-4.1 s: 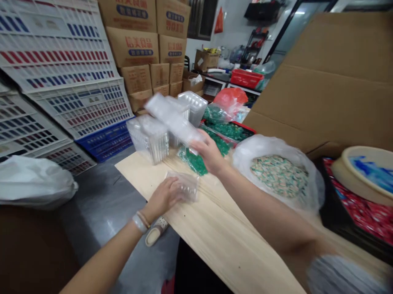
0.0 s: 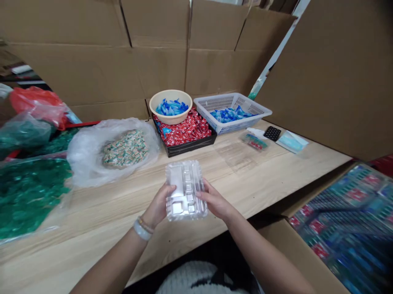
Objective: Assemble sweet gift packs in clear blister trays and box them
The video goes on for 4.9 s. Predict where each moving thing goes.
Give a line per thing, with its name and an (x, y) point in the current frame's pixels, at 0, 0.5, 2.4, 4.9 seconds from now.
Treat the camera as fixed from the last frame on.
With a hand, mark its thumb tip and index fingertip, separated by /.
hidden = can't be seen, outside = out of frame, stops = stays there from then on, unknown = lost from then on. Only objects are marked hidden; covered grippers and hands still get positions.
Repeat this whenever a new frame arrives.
stack of clear blister trays: (185, 190) (179, 188) hidden (177, 187)
left hand: (175, 187)/(181, 180) (193, 189)/(193, 174) unknown
right hand: (198, 190)/(193, 178) (193, 182)/(192, 177) (272, 190)/(279, 185) (181, 179)/(185, 181)

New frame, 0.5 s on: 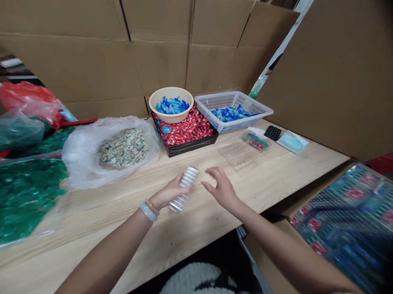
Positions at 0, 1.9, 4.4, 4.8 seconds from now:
stack of clear blister trays: (183, 189) hidden (180, 187) (179, 198)
right hand: (197, 183)/(196, 177) (276, 190)/(282, 185) (184, 180)/(188, 181) (233, 194)/(236, 196)

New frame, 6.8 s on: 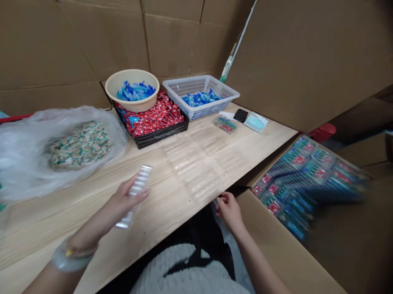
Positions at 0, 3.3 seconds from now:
stack of clear blister trays: (134, 197) (90, 244)
left hand: (149, 192)/(144, 176) (90, 232)/(91, 213)
right hand: (216, 196)/(220, 196) (165, 202)/(169, 202)

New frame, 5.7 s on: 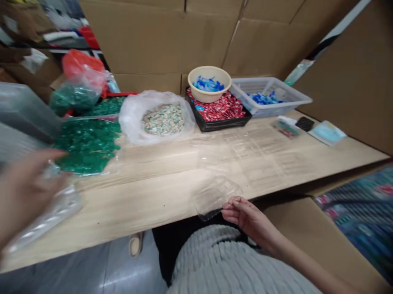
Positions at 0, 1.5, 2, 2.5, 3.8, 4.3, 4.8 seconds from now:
clear blister tray: (270, 145) (278, 131) (269, 136) (256, 144) hidden hidden hidden
clear blister tray: (251, 156) (248, 153) (224, 157) (186, 164) stops
clear blister tray: (263, 174) (270, 171) (243, 172) (239, 178) hidden hidden hidden
clear blister tray: (215, 197) hidden (221, 180) (207, 184) hidden hidden hidden
right hand: (230, 200)/(230, 203) (271, 132)/(271, 125) (243, 141)/(243, 134) unknown

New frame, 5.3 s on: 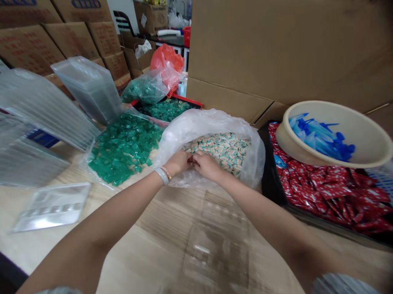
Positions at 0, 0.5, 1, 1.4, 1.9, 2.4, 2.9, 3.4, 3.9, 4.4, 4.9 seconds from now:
left hand: (189, 163)/(191, 164) (190, 162)/(190, 160) (188, 166)/(193, 164) (189, 165)/(194, 165) (193, 168)/(199, 167) (195, 168)/(198, 168) (184, 165)/(188, 166) (185, 166)/(189, 165) (182, 164)/(185, 163) stops

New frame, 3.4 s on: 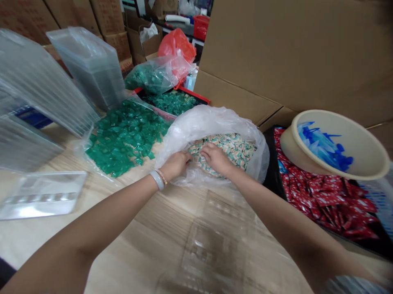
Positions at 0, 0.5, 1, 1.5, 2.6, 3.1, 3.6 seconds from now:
handful of green-and-white sweets: hidden hidden hidden hidden (198, 145) (193, 147) (197, 154)
right hand: (201, 153)/(199, 156) (198, 158)/(198, 160) (197, 163)/(196, 160) (198, 157)/(196, 159) (197, 148)/(194, 148) (193, 150)/(191, 150) (197, 155)/(193, 156)

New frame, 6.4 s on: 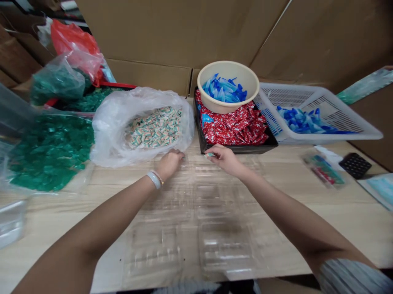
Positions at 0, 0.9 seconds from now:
handful of green-and-white sweets: (210, 155) (184, 191)
left hand: (182, 159)/(185, 162) (180, 167)/(183, 166)
right hand: (208, 157)/(204, 155) (188, 192)/(182, 192)

